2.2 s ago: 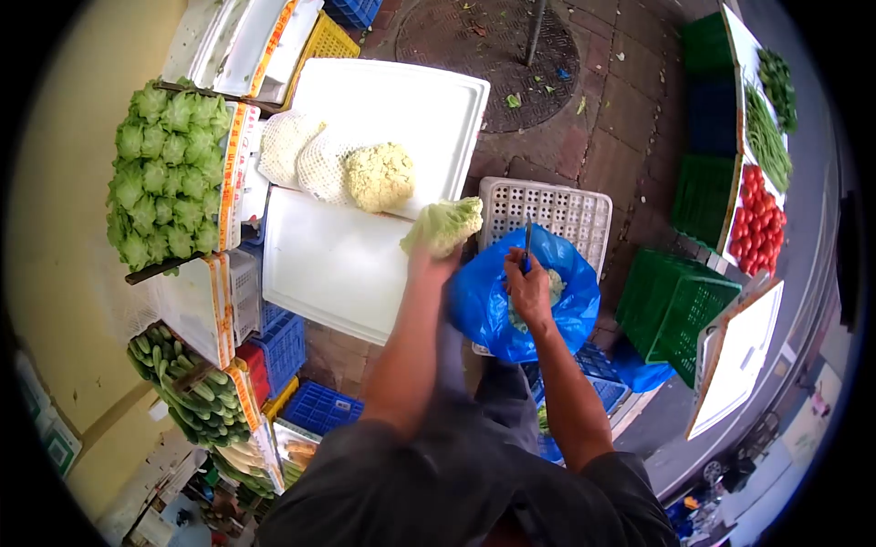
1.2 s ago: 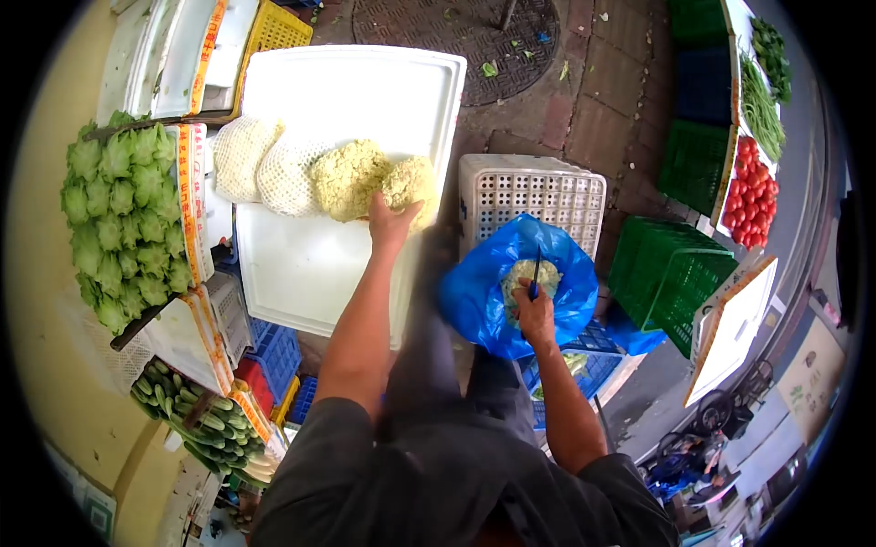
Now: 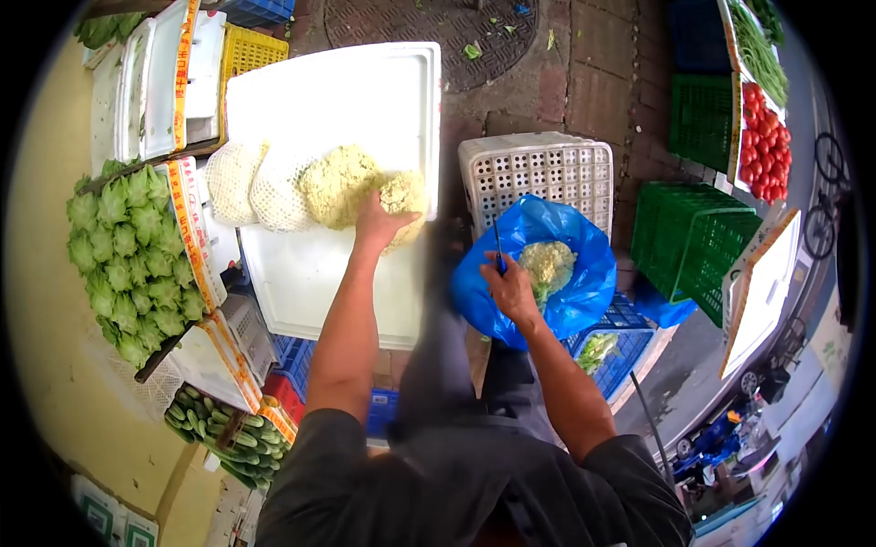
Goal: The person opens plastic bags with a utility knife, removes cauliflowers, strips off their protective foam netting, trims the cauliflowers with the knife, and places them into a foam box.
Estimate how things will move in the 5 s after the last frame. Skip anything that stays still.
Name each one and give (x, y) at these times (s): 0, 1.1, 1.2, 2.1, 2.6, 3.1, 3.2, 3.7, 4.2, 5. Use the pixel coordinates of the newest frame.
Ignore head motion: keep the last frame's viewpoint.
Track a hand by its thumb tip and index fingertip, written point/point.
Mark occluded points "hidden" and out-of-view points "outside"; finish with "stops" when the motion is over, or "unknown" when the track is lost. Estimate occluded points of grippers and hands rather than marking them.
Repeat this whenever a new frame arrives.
blue-handled knife: (500, 254) (638, 378) (641, 394) (616, 423) (608, 434) (603, 434) (616, 435) (612, 429) stops
large bare cauliflower: (400, 204) (598, 398) (610, 409) (613, 414) (604, 415) (597, 413) (603, 418) stops
left hand: (410, 212)/(381, 192) (601, 390)/(620, 384) (621, 404)/(637, 399) (630, 395)/(624, 395) (621, 397)/(616, 399) (613, 394)/(608, 395) (619, 400)/(614, 400) stops
right hand: (485, 267)/(489, 257) (624, 396)/(628, 362) (630, 408)/(634, 377) (609, 434)/(622, 422) (601, 442)/(617, 432) (597, 442)/(611, 432) (609, 445)/(624, 434) (605, 441)/(614, 431) stops

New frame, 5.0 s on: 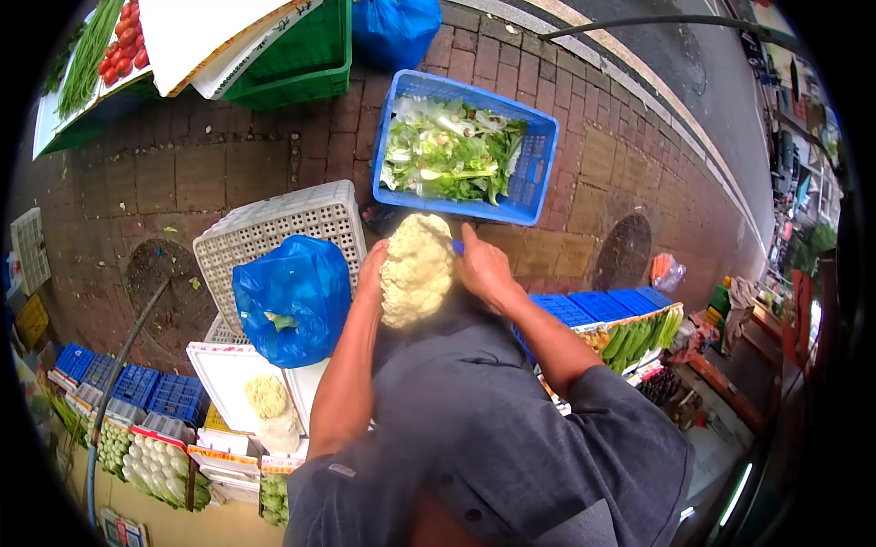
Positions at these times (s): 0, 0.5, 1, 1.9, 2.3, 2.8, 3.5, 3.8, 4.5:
blue-handled knife: (449, 242) (442, 254) (433, 255) (404, 268) (369, 295) (397, 276) (293, 348) (296, 342) (292, 338)
large bare cauliflower: (416, 269) (410, 272) (410, 280) (363, 288) (349, 311) (355, 318) (277, 390) (262, 378) (257, 379)
left hand: (387, 248)/(398, 242) (380, 248)/(393, 246) (390, 257)/(400, 248) (326, 271)/(351, 263) (311, 302)/(335, 292) (313, 318)/(334, 306) (267, 410)/(263, 396) (251, 398)/(253, 386) (247, 401)/(254, 392)
right hand: (463, 256)/(470, 230) (454, 269)/(454, 227) (452, 268)/(454, 230) (416, 280)/(408, 239) (391, 304)/(382, 271) (408, 291)/(407, 261) (300, 367)/(301, 345) (304, 361)/(308, 340) (300, 357)/(304, 338)

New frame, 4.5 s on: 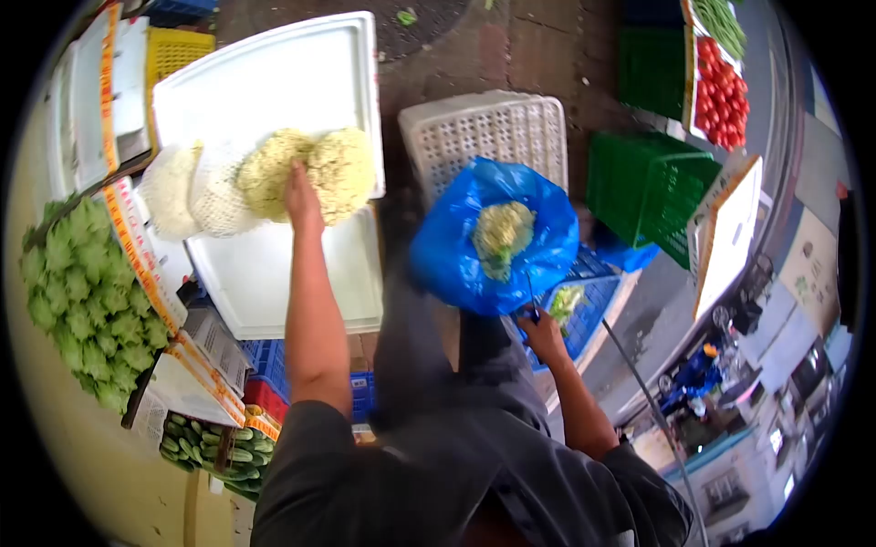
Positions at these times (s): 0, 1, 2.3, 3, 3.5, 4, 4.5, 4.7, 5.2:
blue-handled knife: (532, 302) (534, 233) (508, 296) (495, 256) (472, 254) (520, 267) (538, 273) (532, 269) (579, 274)
cauliflower with green leaf: (502, 234) (507, 229) (471, 182) stops
cauliflower in white foam net: hidden hidden (467, 261) (467, 261) (447, 255) (485, 259) (509, 257) (503, 252) (569, 243)
blue plastic bag: (495, 238) (495, 238) (498, 243) (491, 237) (489, 236) (510, 240) (498, 243) (491, 240) (453, 241)
left hand: (300, 162)/(303, 163) (514, 230)/(488, 206) (463, 234)/(440, 215) (444, 271)/(429, 258) (443, 268)/(414, 251) (480, 279)/(454, 253) (488, 282)/(479, 254) (474, 284)/(466, 260) (452, 291)/(448, 266)
right hand: (521, 320)/(527, 310) (526, 242)/(524, 240) (506, 309)/(506, 298) (492, 272)/(492, 260) (461, 266)/(473, 250) (503, 276)/(501, 268) (524, 277)/(518, 269) (521, 274)/(513, 267) (570, 268)/(571, 258)

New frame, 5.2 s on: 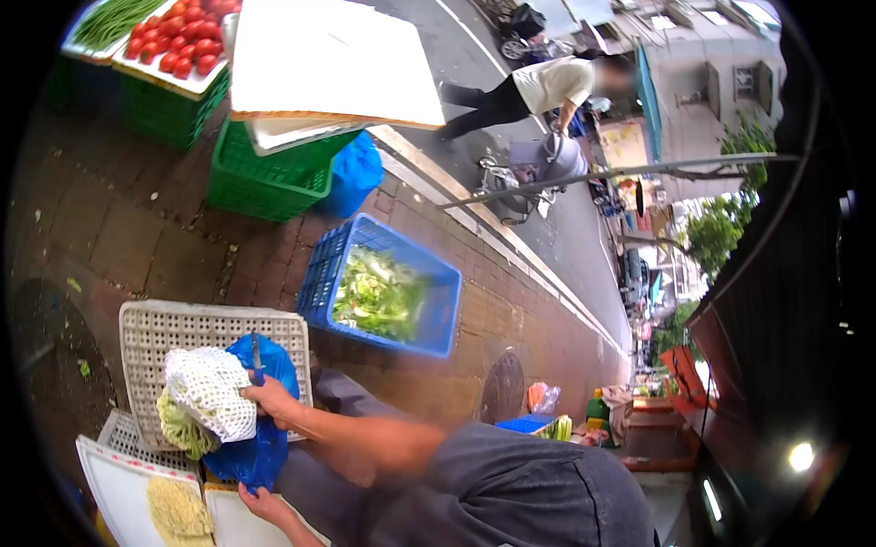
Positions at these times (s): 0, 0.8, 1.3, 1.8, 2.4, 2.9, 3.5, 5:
blue-handled knife: (257, 369) (308, 359) (387, 366) (420, 357) (427, 382) (419, 381) (428, 335) (427, 345)
cauliflower in white foam net: (212, 390) (277, 405) (329, 397) (348, 403) (369, 373) (386, 375) (413, 360) (426, 359)
blue plastic bag: (256, 417) (243, 362) (237, 401) stops
left hand: (258, 489)/(240, 480) (211, 426)/(225, 398) (297, 428)/(273, 383) (321, 428)/(280, 389) (348, 382)/(324, 360) (360, 382)/(349, 359) (418, 360)/(387, 338) (427, 362)/(413, 336)
right hand: (240, 390)/(235, 379) (316, 393)/(284, 368) (395, 379)/(359, 358) (414, 368)/(395, 358) (434, 381)/(421, 376) (434, 386)/(421, 379) (439, 346)/(435, 338) (439, 349)/(436, 344)

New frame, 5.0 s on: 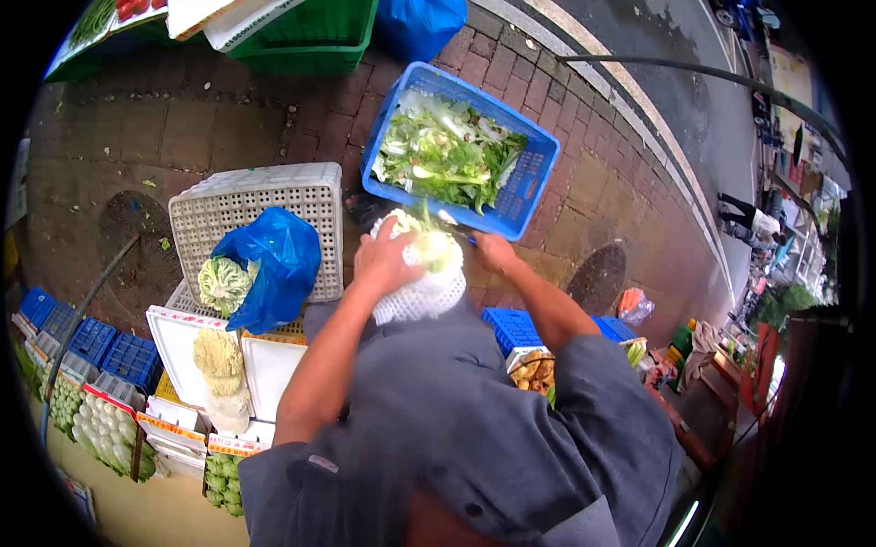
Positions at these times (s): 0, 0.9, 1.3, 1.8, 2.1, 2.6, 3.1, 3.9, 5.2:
blue-handled knife: (463, 235) (465, 184) (435, 231) (417, 200) (352, 252) (244, 349) (169, 370) (201, 343) (173, 310)
cauliflower with green leaf: (226, 283) (226, 283) (226, 283) (226, 283) (226, 283) (226, 283) (226, 283) (226, 283) (189, 312)
cauliflower in white foam net: (419, 267) (406, 271) (389, 270) (388, 253) (371, 244) (208, 347) (176, 416) (196, 405) (193, 408)
left hand: (416, 272)/(412, 234) (406, 276)/(397, 239) (369, 260)/(361, 240) (335, 235)/(339, 245) (325, 256)/(316, 246) (214, 419)/(184, 402) (185, 435)/(184, 435) (200, 417)/(206, 429) (165, 331)/(167, 325)
right hand: (475, 243)/(475, 236) (449, 191)/(459, 196) (414, 238)/(416, 229) (408, 211)/(402, 220) (373, 204)/(361, 220) (203, 321)/(215, 340) (170, 377)/(181, 372) (205, 355)/(214, 340) (173, 330)/(176, 310)

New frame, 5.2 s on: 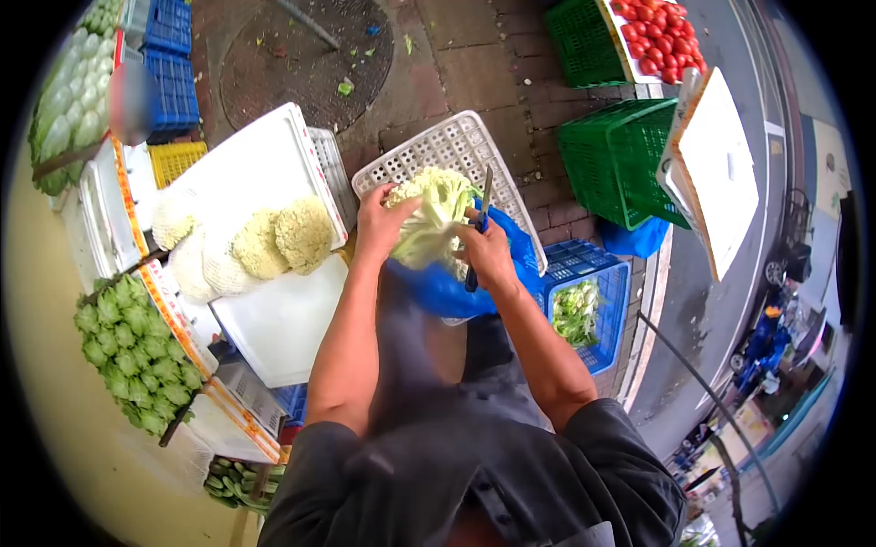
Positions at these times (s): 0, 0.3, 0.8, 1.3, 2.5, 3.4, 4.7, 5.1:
blue-handled knife: (482, 219) (555, 267) (620, 382) (611, 408) (606, 404) (609, 385) hidden hidden
cauliflower with green leaf: (430, 215) (481, 267) (560, 360) (562, 381) (574, 391) (594, 334) (205, 200) (199, 194)
left hand: (418, 199)/(401, 187) (482, 250)/(474, 225) (582, 339)/(581, 338) (603, 370)/(597, 366) (611, 381)/(604, 378) (613, 308)/(608, 316) (192, 207)/(191, 204) (189, 192)/(187, 193)
right hand: (455, 226)/(459, 211) (542, 287)/(533, 268) (620, 396)/(626, 371) (617, 419)/(626, 388) (609, 410)/(608, 394) (628, 356)/(614, 364) (535, 317)/(539, 323) (522, 317)/(528, 324)

